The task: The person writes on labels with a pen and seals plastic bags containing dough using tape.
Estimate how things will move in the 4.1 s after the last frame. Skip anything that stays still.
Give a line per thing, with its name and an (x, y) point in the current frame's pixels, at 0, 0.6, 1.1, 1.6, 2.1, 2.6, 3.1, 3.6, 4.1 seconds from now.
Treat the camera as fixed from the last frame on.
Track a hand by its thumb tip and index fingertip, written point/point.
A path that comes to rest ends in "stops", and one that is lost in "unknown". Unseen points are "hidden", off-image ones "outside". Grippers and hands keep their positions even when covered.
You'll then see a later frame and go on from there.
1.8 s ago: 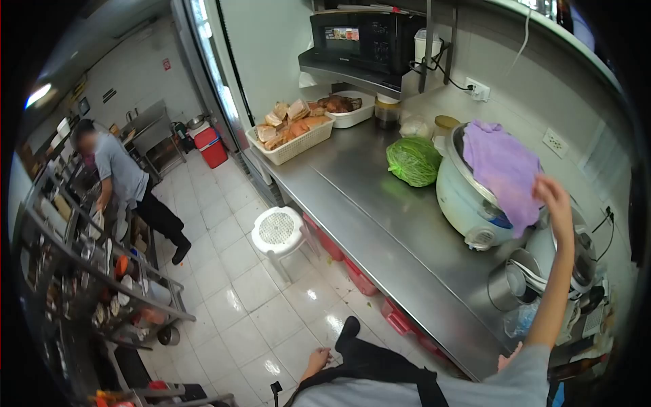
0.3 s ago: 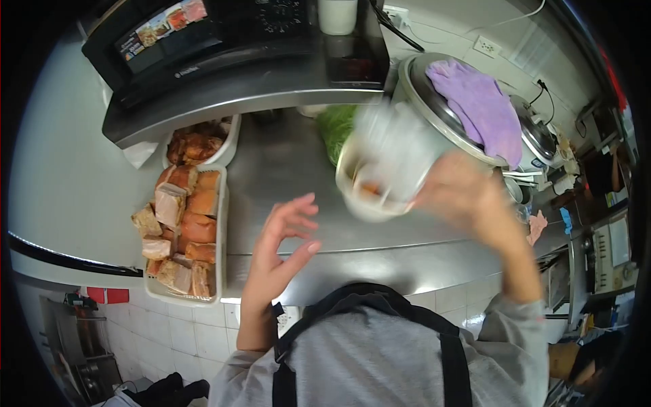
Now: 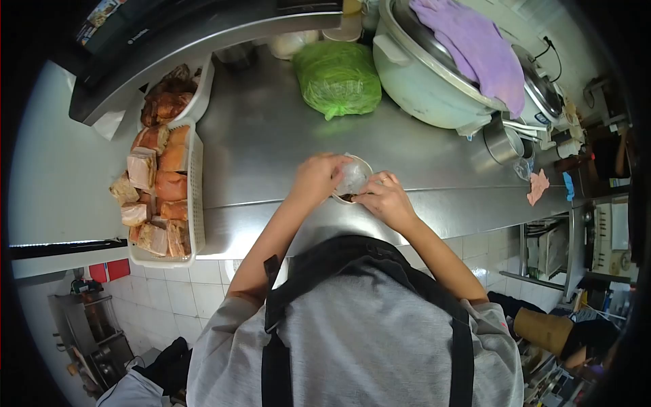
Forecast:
small crumpled clear plastic bag: (351, 174) (311, 171) (288, 174) (305, 165) (320, 166) (320, 164) (299, 165) (308, 165) (309, 167)
roll of white labels: hidden hidden (353, 180) (364, 169) (366, 156) (399, 137) (376, 134) stops
left hand: (343, 174)/(348, 154) (295, 180)/(292, 172) (273, 185)/(269, 178) (291, 175)/(284, 165) (307, 179)/(304, 166) (307, 179)/(306, 165) (288, 181)/(285, 167) (299, 184)/(296, 170) (298, 187)/(297, 174)
right hand: (365, 203)/(358, 196) (350, 196)/(346, 188) (363, 178)/(358, 180) (377, 170)/(367, 168) (381, 151)/(364, 146) (413, 131)/(396, 123) (361, 177)/(361, 166) (352, 179)/(352, 176) (347, 188)/(351, 172)

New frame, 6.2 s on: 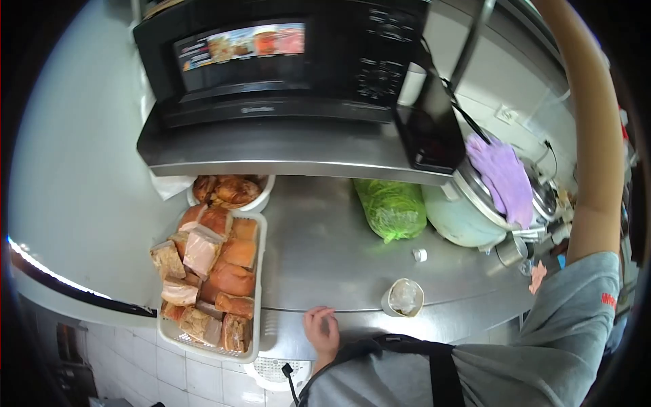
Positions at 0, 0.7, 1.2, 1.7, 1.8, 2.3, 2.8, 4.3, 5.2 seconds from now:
roll of white labels: (419, 254) (419, 254) (419, 254) (419, 254) (414, 256) (469, 276) (460, 304) (463, 305) (457, 289)
clear pen: hidden hidden hidden hidden hidden (511, 343) (503, 306) (474, 320) (458, 313)

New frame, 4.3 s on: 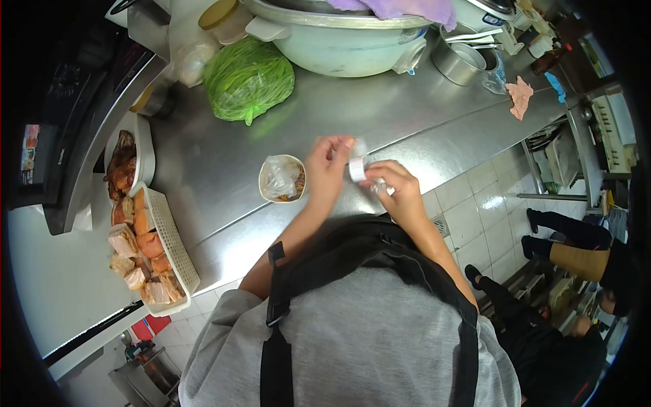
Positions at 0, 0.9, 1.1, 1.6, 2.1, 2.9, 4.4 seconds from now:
roll of white labels: (357, 166) (372, 137) (371, 138) (365, 128) (365, 127) hidden hidden
clear pen: (380, 186) (387, 169) (399, 164) (406, 138) (396, 129) stops
left hand: (349, 143)/(348, 143) (372, 137)/(372, 136) (368, 141)/(370, 138) (369, 147)/(365, 129) (371, 150)/(365, 128) unknown
right hand: (372, 184)/(369, 173) (381, 172)/(381, 162) (400, 160)/(394, 156) (379, 135)/(386, 136) (371, 128)/(383, 136) stops

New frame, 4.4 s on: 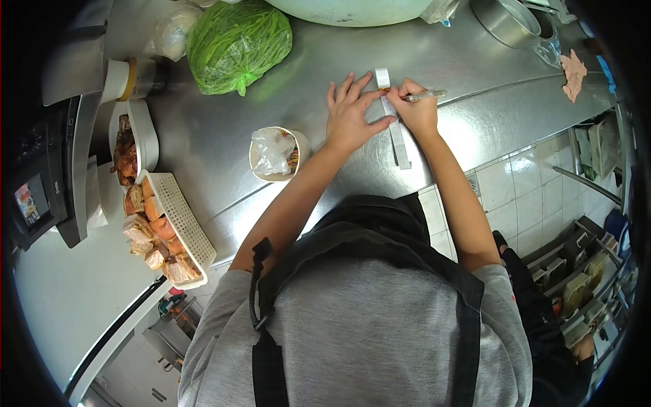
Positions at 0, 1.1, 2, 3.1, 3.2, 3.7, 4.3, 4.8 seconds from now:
roll of white labels: hidden (387, 90) (378, 90) (373, 57) stops
clear pen: (422, 96) (435, 99) (393, 256) hidden hidden hidden hidden hidden
large clear plastic bag: (173, 36) (173, 36) (173, 36) hidden hidden (173, 65) (180, 68) (170, 153)
right hand: (390, 89)/(405, 100) (424, 84)/(418, 96) (409, 243)/(378, 259) (379, 112)/(378, 96) (326, 94)/(321, 78) (271, 178)/(264, 165) (308, 186)/(299, 171) (288, 191)/(283, 177)

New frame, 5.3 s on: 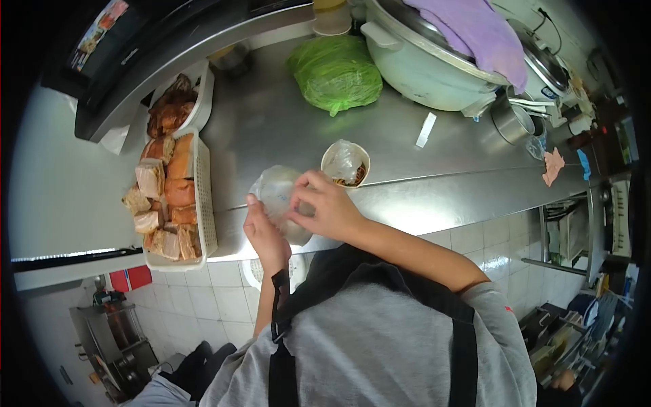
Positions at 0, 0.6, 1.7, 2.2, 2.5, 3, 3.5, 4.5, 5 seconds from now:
large clear plastic bag: (282, 201) (239, 199) (267, 193) (255, 185) (247, 187) (248, 181) (257, 198) (246, 225) (249, 228)
bagged white dough ball: hidden hidden hidden (262, 162) (291, 167) stops
bagged white dough ball: hidden hidden hidden (266, 196) (258, 200) (265, 200) (271, 196) (259, 221) (291, 222)
left hand: (245, 195)/(268, 205) (224, 188)/(245, 194) (267, 156)/(262, 164) (230, 196)/(227, 196) (225, 208)/(227, 192) (247, 212)/(231, 201) (246, 217)/(252, 214) (224, 215)/(237, 216) (232, 221)/(245, 211)
right hand: (292, 211)/(299, 201) (271, 217)/(268, 202) (274, 168)/(275, 157) (289, 136)/(285, 132) (280, 126)/(282, 120) (269, 201)/(256, 182) (268, 214)/(269, 188) (265, 216)/(252, 207) (277, 236)/(281, 210)

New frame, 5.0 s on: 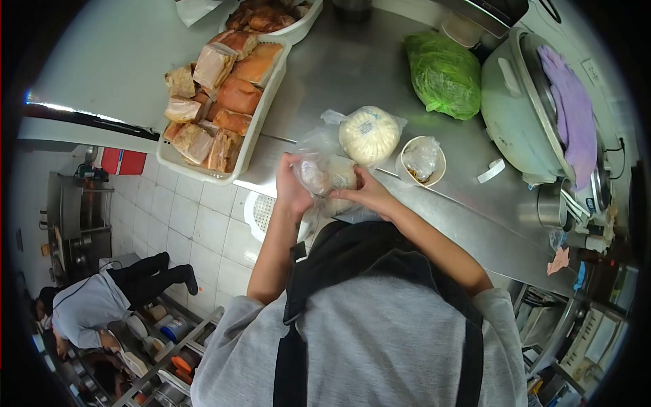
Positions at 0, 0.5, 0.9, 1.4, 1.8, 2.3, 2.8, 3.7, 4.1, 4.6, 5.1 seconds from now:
large clear plastic bag: (318, 171) (274, 160) (401, 172) (475, 390) (498, 380) (517, 387) (532, 389) outside outside outside outside
left hand: (294, 153)/(314, 151) (226, 147)/(252, 132) (344, 167)/(380, 138) (470, 362)/(471, 365) (490, 381)/(501, 381) (511, 384)/(516, 383) (530, 383)/(530, 385) outside outside outside outside/(500, 405)
right hand: (334, 193)/(342, 168) (358, 203)/(359, 176) (382, 237)/(421, 198) (455, 394)/(473, 385) (486, 375)/(492, 373) (514, 385)/(519, 384) (531, 390)/(533, 385) (494, 406)/(493, 405) (477, 402)/(475, 401) (498, 391)/(495, 388) (497, 401)/(494, 399)

